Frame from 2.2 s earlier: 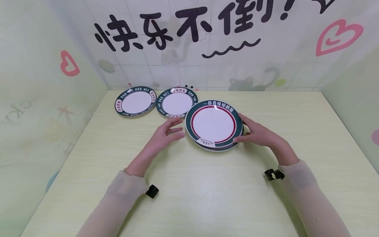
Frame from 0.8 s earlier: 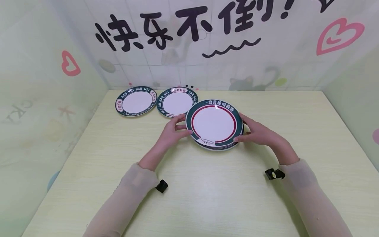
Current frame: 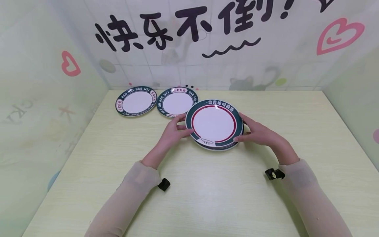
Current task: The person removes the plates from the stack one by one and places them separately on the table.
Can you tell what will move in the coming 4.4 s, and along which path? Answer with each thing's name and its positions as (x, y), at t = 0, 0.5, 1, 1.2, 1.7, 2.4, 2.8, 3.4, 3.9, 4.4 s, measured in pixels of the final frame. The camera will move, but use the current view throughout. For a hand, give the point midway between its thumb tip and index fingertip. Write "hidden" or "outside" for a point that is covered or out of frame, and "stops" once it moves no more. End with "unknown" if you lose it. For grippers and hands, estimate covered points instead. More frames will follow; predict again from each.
green-rimmed plate with red ring: (214, 124) (214, 124) (212, 124) (211, 125) (202, 121) (185, 117) (176, 117) (167, 118) (155, 118) (138, 119)
left hand: (185, 122) (185, 121) (183, 120) (181, 119) (171, 116) (153, 114) (145, 115) (135, 116) (124, 118) (109, 122)

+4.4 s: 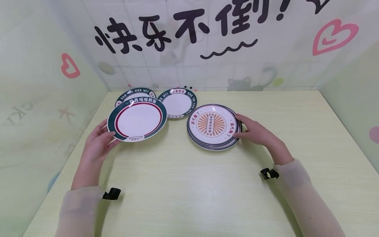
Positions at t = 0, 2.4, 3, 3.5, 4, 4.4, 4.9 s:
green-rimmed plate with red ring: (137, 120) hidden hidden (98, 135) stops

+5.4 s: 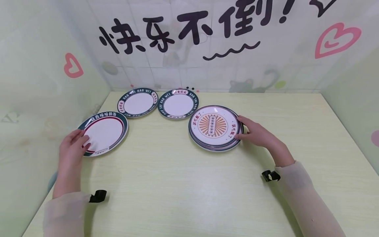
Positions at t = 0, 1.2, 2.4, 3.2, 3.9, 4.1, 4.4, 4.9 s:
left hand: (81, 131) (112, 121) (144, 121) (167, 122) (184, 122) stops

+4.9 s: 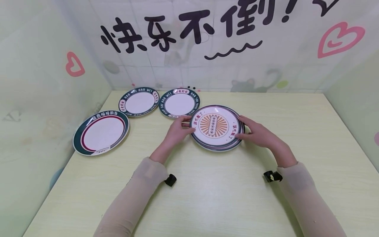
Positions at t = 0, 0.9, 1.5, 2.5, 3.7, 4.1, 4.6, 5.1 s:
white plate with orange sunburst: (214, 125) (208, 126) (189, 124) (162, 135) (157, 135) stops
left hand: (188, 122) (181, 119) (160, 116) (135, 124) (129, 126) (129, 125) (132, 122) (139, 120)

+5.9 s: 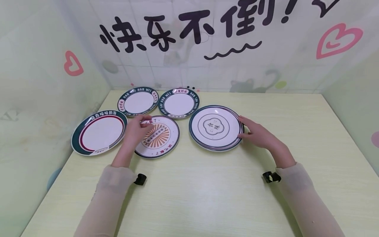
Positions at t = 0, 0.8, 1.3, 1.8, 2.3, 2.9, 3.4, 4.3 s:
white plate with flower outline: (214, 126) (214, 126) (214, 126) (214, 126) (217, 127) (220, 127) (219, 126) (228, 128)
left hand: (147, 121) (161, 121) (174, 120) (185, 124) (191, 127) stops
right hand: (232, 126) (232, 125) (231, 123) (230, 124) (233, 124) (237, 122) (236, 124) (243, 122)

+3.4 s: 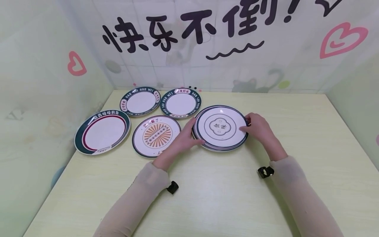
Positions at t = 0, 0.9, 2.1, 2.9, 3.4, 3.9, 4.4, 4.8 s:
white plate with flower outline: (221, 126) (230, 128) (249, 113) (255, 104) (257, 103) (260, 104) stops
right hand: (237, 124) (245, 122) (265, 116) (268, 112) (266, 113) (267, 115) stops

